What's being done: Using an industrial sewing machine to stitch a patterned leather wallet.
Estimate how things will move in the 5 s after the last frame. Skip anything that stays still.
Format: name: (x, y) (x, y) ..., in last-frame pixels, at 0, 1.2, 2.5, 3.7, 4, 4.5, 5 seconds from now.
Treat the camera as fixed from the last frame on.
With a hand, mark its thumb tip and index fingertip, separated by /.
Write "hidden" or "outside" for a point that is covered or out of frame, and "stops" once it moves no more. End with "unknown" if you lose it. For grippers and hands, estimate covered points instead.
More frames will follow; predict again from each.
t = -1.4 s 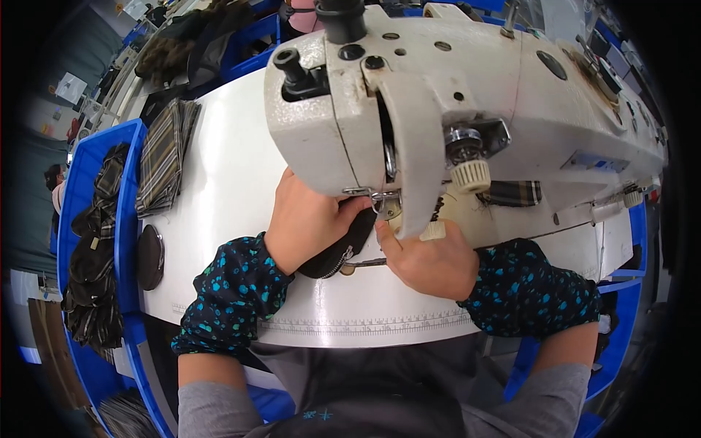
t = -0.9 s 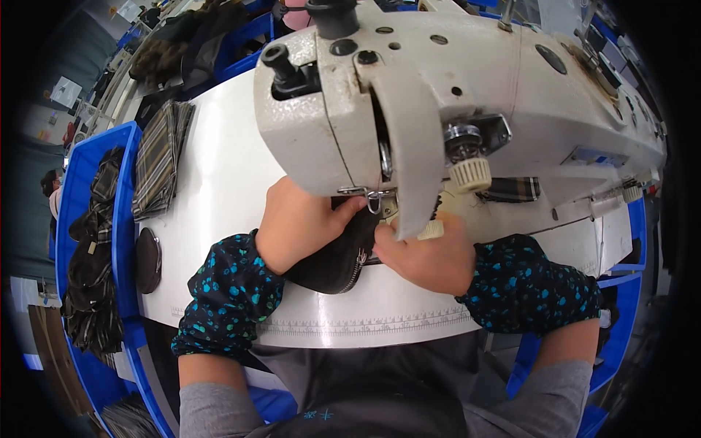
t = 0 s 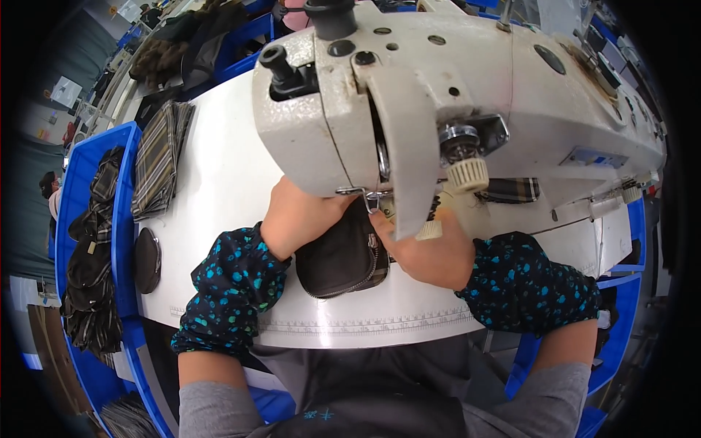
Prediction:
dark zippered wallet with plaid backing: (340, 252) (329, 234) (319, 214) (339, 217) (341, 220) stops
left hand: (354, 196)/(352, 179) (348, 258)/(366, 236) (350, 245)/(368, 225) (339, 235)/(362, 224) (340, 239)/(362, 227) (345, 234)/(363, 225) (346, 238)/(364, 227)
right hand: (392, 238)/(376, 220) (385, 291)/(380, 265) (386, 278)/(381, 254) (387, 266)/(378, 245) stops

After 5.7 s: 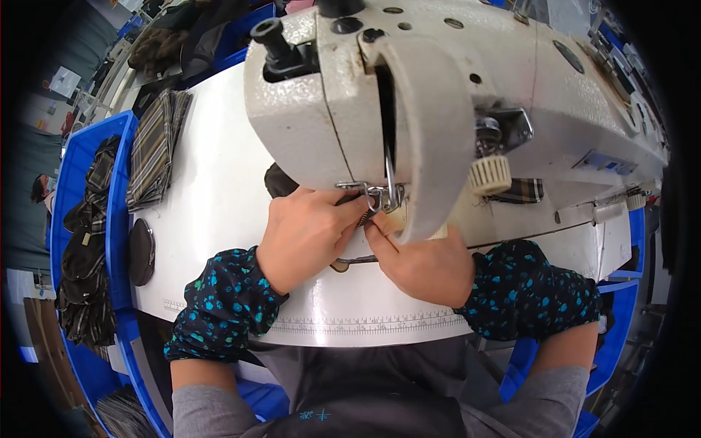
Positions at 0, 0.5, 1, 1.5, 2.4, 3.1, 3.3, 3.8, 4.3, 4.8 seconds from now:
dark zippered wallet with plaid backing: (301, 192) (306, 196) (305, 199) (292, 200) (289, 204) (313, 210) (317, 208) (316, 211) (307, 208) (306, 201)
left hand: (348, 220)/(363, 202) (342, 216)/(356, 206) (343, 213)/(354, 208) (319, 226)/(340, 211) (339, 238)/(358, 225) (348, 247)/(361, 228) (347, 245)/(363, 228) (360, 248)/(368, 239) (367, 225)/(368, 222) (336, 251)/(353, 211)
right hand: (389, 251)/(373, 226) (382, 252)/(368, 230) (385, 255)/(369, 232) (385, 253)/(372, 232) (377, 270)/(372, 257) (389, 261)/(386, 249) (384, 275)/(375, 258) (389, 280)/(385, 260) (391, 258)/(387, 242) (393, 253)/(388, 244)

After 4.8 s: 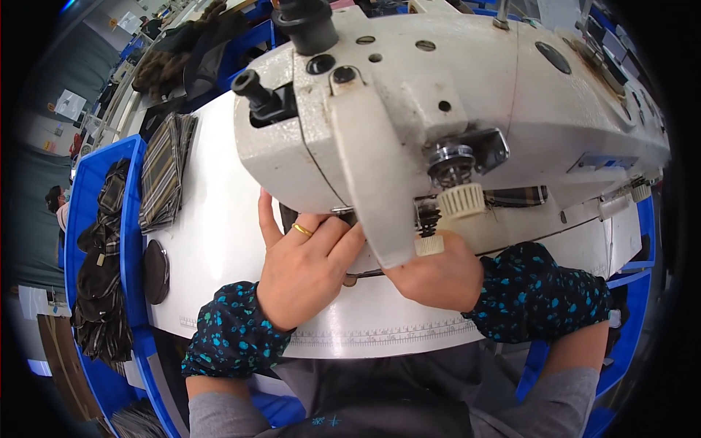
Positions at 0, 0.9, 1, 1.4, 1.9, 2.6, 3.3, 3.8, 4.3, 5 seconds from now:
dark zippered wallet with plaid backing: (312, 219) (304, 219) (306, 218) (300, 224) (345, 265) (344, 262) (355, 266) (344, 270) (343, 267) (334, 250)
left hand: (343, 266)/(357, 227) (347, 266)/(374, 237) (349, 263)/(375, 236) (361, 242)/(371, 225) (356, 233)/(367, 218) (348, 240)/(367, 219) (359, 239)/(375, 223) (363, 224)/(366, 217) (359, 231)/(357, 209) (322, 197)/(316, 186)
right hand: (400, 264)/(394, 256) (392, 276)/(382, 261) (391, 276)/(381, 259) (394, 260)/(379, 243) (399, 245)/(384, 236) (396, 268)/(384, 249) (399, 267)/(388, 251) (390, 275)/(379, 261) (394, 281)/(390, 265) (394, 254)/(383, 237)

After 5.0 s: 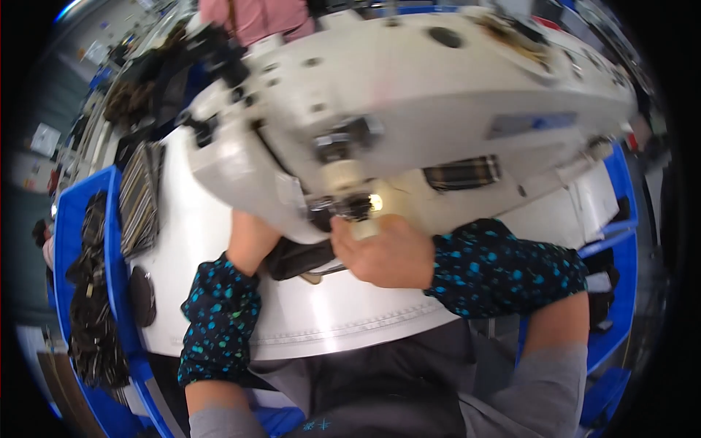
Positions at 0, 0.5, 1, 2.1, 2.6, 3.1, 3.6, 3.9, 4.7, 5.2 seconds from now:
dark zippered wallet with plaid backing: (298, 254) (481, 310) (578, 302) hidden hidden hidden hidden hidden hidden hidden
plaid wallet panel: (462, 173) (462, 173) (462, 173) (370, 271) (310, 251) (298, 255) stops
dark rounded zippered wallet piece: (142, 296) (142, 296) (142, 296) (142, 296) (138, 299) (170, 344) (280, 396) (331, 392) (359, 412) (275, 351)
left hand: (282, 208)/(276, 198) (237, 226)/(236, 225) (225, 209)/(225, 215) (250, 216)/(248, 218) (163, 285)/(156, 292) (211, 342)/(205, 358) (299, 372)/(291, 359) (335, 393)/(335, 387) (321, 412)/(333, 400) (208, 354)/(249, 325)
right hand: (353, 250)/(341, 235) (512, 307)/(513, 292) (553, 323)/(562, 316) (382, 312)/(368, 297) (340, 288)/(314, 261) (294, 336)/(282, 325) (334, 388)/(332, 375) (354, 401)/(368, 385) (391, 416)/(404, 389) (349, 351)/(344, 339)

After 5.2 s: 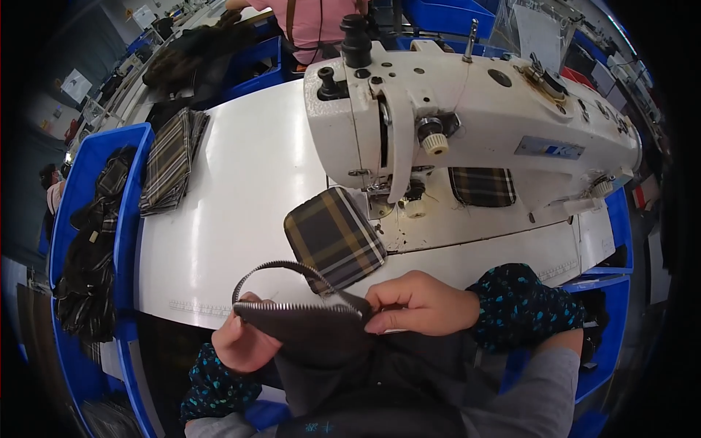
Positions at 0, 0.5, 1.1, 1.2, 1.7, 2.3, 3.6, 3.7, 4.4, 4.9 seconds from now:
plaid wallet panel: (334, 240) (334, 240) (340, 262) (339, 262) hidden hidden hidden hidden (350, 234) (336, 215)
dark rounded zippered wallet piece: (307, 320) (331, 321) (327, 259) (328, 258) (328, 258) (337, 255) (332, 224) (333, 226) (334, 198) (326, 193)
left hand: (223, 318)/(272, 297) (324, 287)/(323, 284) (351, 229)/(350, 220) (351, 229)/(349, 221) (349, 225)/(347, 215) (360, 214)/(346, 197) (355, 189)/(358, 170) (349, 185)/(356, 169) (333, 219)/(345, 196) (341, 235)/(347, 226)
right hand: (370, 335)/(365, 324) (367, 300)/(359, 291) (377, 292)/(374, 282) (383, 282)/(383, 275) (380, 270)/(373, 259) (389, 269)/(389, 263) (386, 246)/(378, 231) (391, 246)/(381, 230) (378, 220)/(386, 215) (382, 228)/(392, 229)

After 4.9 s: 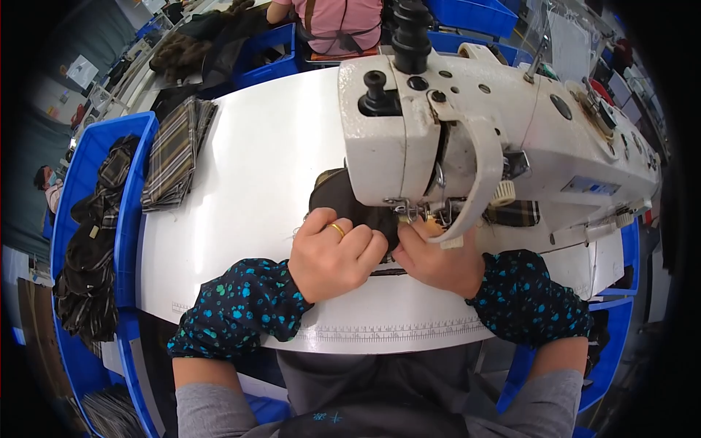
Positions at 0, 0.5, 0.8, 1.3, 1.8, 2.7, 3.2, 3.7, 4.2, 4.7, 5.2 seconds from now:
plaid wallet panel: (356, 224) (367, 234) (364, 231) (364, 230) hidden hidden hidden hidden hidden hidden hidden
dark rounded zippered wallet piece: (350, 208) (352, 208) (353, 214) (351, 216) (360, 230) (326, 224) (340, 223) (353, 224) (350, 230) (351, 244) (342, 268)
left hand: (360, 247)/(367, 238) (358, 238)/(356, 240) (365, 248)/(367, 250) (364, 248)/(365, 250) (375, 255)/(373, 233) (369, 253)/(379, 237) (369, 232)/(370, 219) (373, 235)/(376, 217) (372, 222)/(371, 196) (367, 223)/(366, 199) (356, 208)/(362, 191)
right hand: (403, 241)/(414, 243) (400, 245)/(408, 247) (409, 236)/(412, 238) (408, 230)/(405, 227) (397, 239)/(397, 228) (399, 279)/(403, 277) (403, 263)/(406, 259) (404, 262)/(395, 243) (406, 258)/(396, 239) (398, 257)/(405, 260) (402, 276)/(395, 261)

